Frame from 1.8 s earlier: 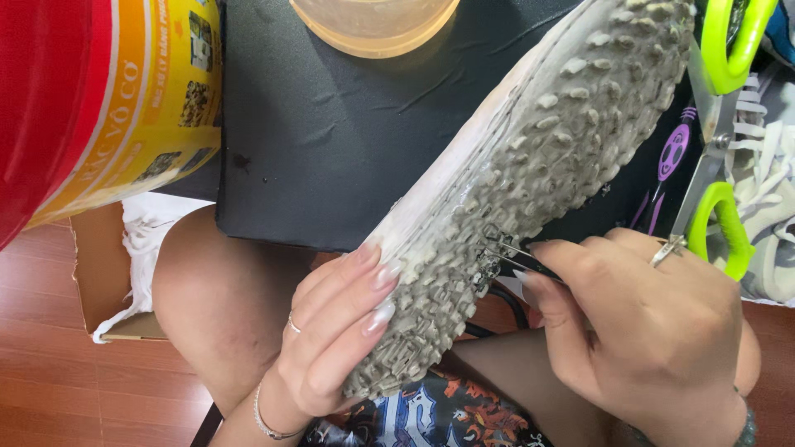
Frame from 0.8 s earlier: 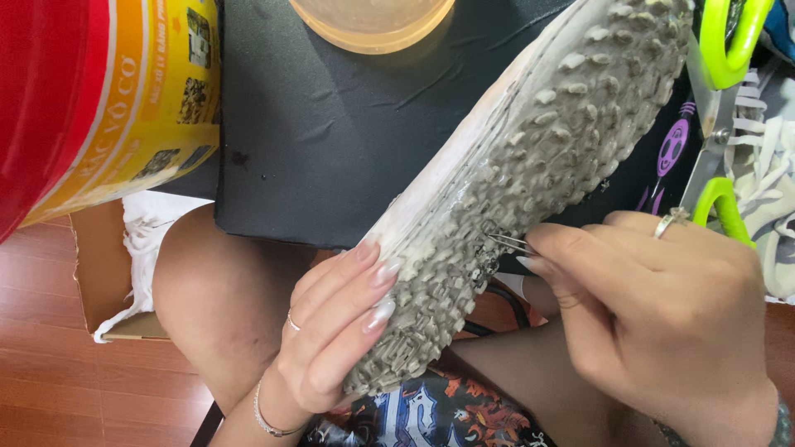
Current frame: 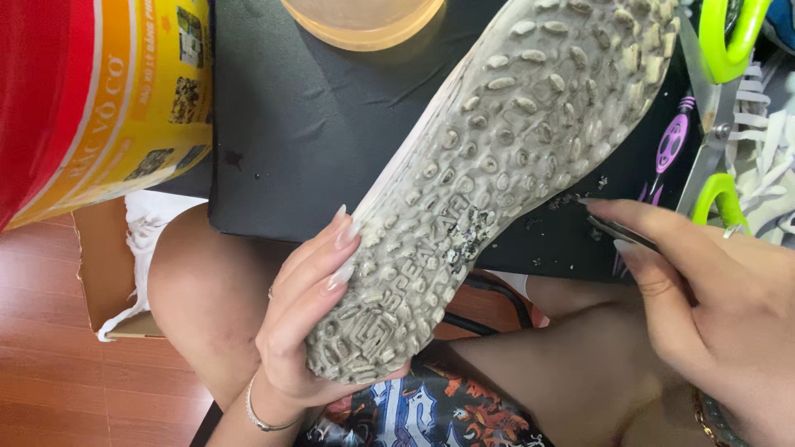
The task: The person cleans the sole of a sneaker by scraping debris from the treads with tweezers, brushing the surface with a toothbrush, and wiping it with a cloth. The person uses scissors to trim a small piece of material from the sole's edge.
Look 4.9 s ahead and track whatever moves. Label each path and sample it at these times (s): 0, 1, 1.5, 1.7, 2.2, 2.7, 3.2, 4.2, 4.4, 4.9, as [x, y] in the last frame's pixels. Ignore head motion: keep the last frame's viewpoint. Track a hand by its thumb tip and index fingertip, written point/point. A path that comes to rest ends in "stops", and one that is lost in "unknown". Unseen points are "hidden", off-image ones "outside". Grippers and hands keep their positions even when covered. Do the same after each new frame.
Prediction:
metal tweezers: [625, 233] [634, 227] [656, 231] [652, 237] [641, 222] [658, 225] [653, 233] [517, 253] [512, 249] [529, 247]
left hand: [417, 363]/[338, 275] [414, 363]/[335, 276] [413, 363]/[332, 279] [411, 363]/[332, 279] [413, 364]/[333, 279] [413, 365]/[336, 276] [410, 368]/[332, 277] [399, 326]/[356, 302] [378, 321]/[361, 304] [378, 318]/[357, 303]
right hand: [626, 247]/[613, 204] [620, 233]/[643, 178] [643, 232]/[681, 197] [638, 238]/[664, 210] [649, 233]/[628, 180] [670, 230]/[629, 191] [670, 247]/[660, 176] [552, 279]/[533, 237] [562, 293]/[531, 242] [561, 261]/[551, 240]

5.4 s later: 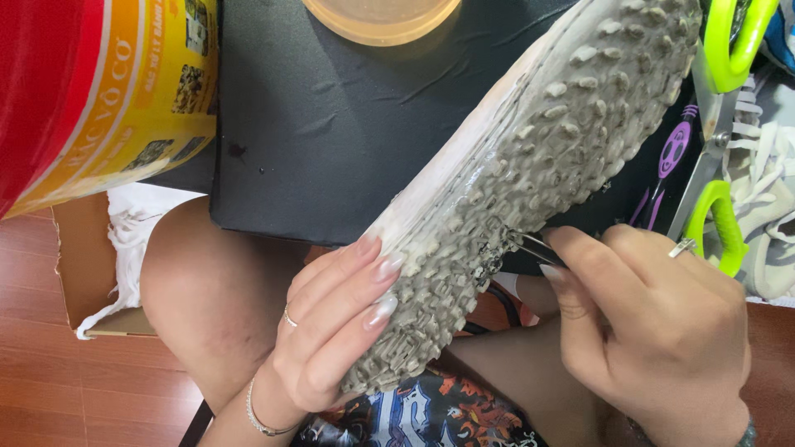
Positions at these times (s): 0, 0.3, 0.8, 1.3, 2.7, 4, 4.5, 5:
metal tweezers: [543, 251] [544, 250] [535, 247] [557, 256] [532, 258] [530, 236] [541, 244] [533, 254]
left hand: [390, 318]/[375, 304] [392, 324]/[381, 314] [391, 321]/[380, 306] [393, 315]/[375, 301] [390, 321]/[376, 313] [412, 330]/[367, 303] [422, 356]/[355, 287] [389, 327]/[375, 322]
right hand: [553, 269]/[559, 237] [573, 276]/[565, 232] [591, 280]/[565, 239] [588, 263]/[573, 247] [578, 295]/[559, 253] [571, 252]/[560, 236] [569, 259]/[568, 231] [574, 270]/[560, 243]

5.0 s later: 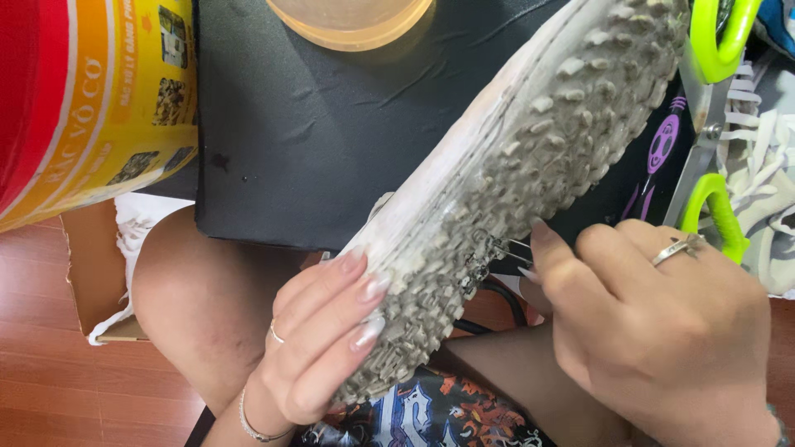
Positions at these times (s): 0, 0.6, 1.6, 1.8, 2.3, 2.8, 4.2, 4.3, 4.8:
white sneaker with dirty studded sole: [496, 195] [494, 196] [498, 202] [498, 203] [499, 202] [498, 202] [484, 185] stops
metal tweezers: [520, 252] [528, 262] [522, 263] [529, 268] [533, 265] [520, 265] [633, 209] stops
left hand: [376, 329]/[359, 325] [383, 324]/[367, 327] [392, 326]/[378, 337] [390, 328]/[376, 337] [386, 332]/[374, 333] [385, 333]/[376, 334] [411, 364]/[334, 285] [414, 362]/[334, 287] [415, 357]/[335, 285]
right hand: [563, 268]/[547, 240] [578, 278]/[551, 260] [578, 302]/[549, 259] [586, 285]/[556, 266] [583, 286]/[562, 247] [561, 284]/[547, 262] [647, 218]/[625, 180] [645, 227]/[619, 189] [659, 213]/[630, 161]

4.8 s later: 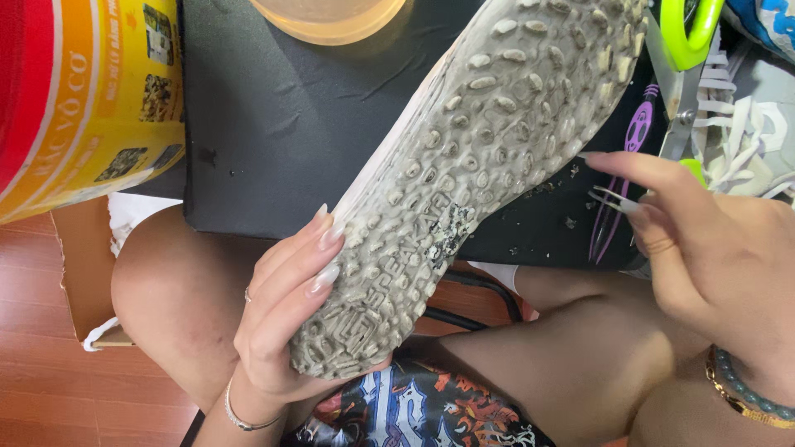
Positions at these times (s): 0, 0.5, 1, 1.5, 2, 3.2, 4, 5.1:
metal tweezers: [615, 201] [520, 240] [485, 247] [506, 239] [486, 242] [501, 240] [486, 255] [492, 260]
left hand: [403, 348]/[322, 277] [401, 356]/[317, 274] [397, 360]/[319, 281] [398, 358]/[322, 287] [397, 345]/[327, 291] [388, 330]/[333, 292] [395, 361]/[318, 281] [386, 329]/[329, 293]
right hand: [638, 204]/[608, 154] [545, 254]/[545, 229] [506, 254]/[498, 232] [542, 241]/[539, 231] [529, 263]/[500, 239] [552, 242]/[535, 230] [512, 266]/[512, 249] [544, 282]/[522, 260]

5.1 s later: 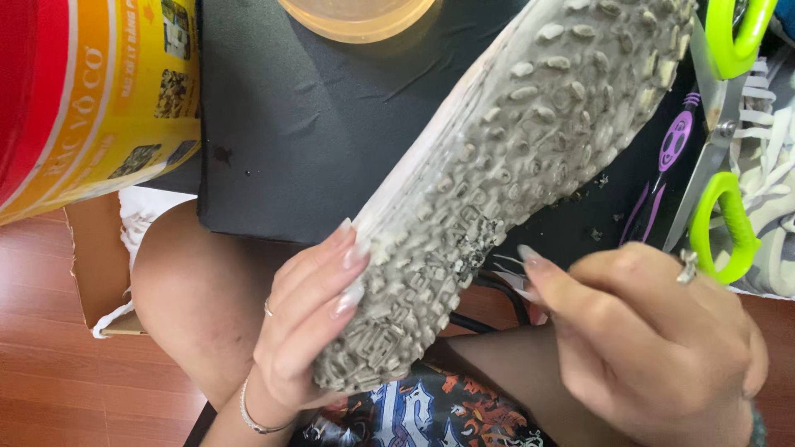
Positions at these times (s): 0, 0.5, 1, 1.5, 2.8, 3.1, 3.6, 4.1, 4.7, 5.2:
white sneaker with dirty studded sole: [497, 184] [490, 182] [491, 185] [489, 183] [492, 184] [490, 183] [462, 174] [453, 172] stops
metal tweezers: [512, 267] [506, 258] [552, 251] [571, 246] [489, 241] [493, 258] [758, 172] [653, 134] [626, 159] [626, 159]
purple and black toothbrush: [673, 143] [673, 143] [673, 143] [673, 143] [673, 143] [673, 143] [673, 143] [673, 143] [667, 155] [772, 195]
left hand: [399, 334]/[343, 297] [413, 367]/[334, 280] [413, 365]/[337, 279] [415, 367]/[340, 284] [412, 366]/[338, 285] [409, 365]/[330, 280] [415, 341]/[300, 261] [422, 341]/[301, 271] stops
right hand: [566, 291]/[544, 269] [559, 261]/[522, 246] [542, 276]/[520, 243] [523, 238]/[543, 263] [532, 240]/[509, 237] [544, 257]/[522, 257] [723, 199]/[739, 159] [627, 152]/[686, 120] [647, 157]/[714, 151] [791, 174]/[794, 159]

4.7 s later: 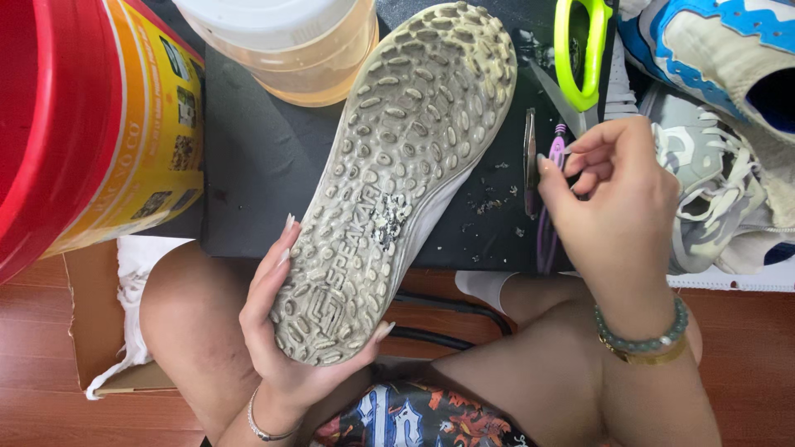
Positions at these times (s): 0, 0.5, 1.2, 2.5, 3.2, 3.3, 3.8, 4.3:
white sneaker with dirty studded sole: [389, 181] [390, 181] [392, 180] [403, 179] [407, 182] stops
purple and black toothbrush: [555, 159] [629, 178] [647, 162] [448, 290] [450, 280] [471, 238] [449, 296] [459, 215]
left hand: [386, 326]/[282, 264] [386, 323]/[284, 261] [386, 324]/[285, 257] [391, 339]/[301, 265] [395, 333]/[299, 261] [395, 333]/[302, 262] [394, 323]/[305, 258] [390, 329]/[301, 255]
right hand: [544, 162]/[583, 152] [634, 161]/[637, 152] [685, 152]/[634, 113] [471, 315]/[453, 291] [501, 317]/[461, 278] [506, 303]/[478, 249] [480, 333]/[434, 285] [496, 280]/[464, 209]

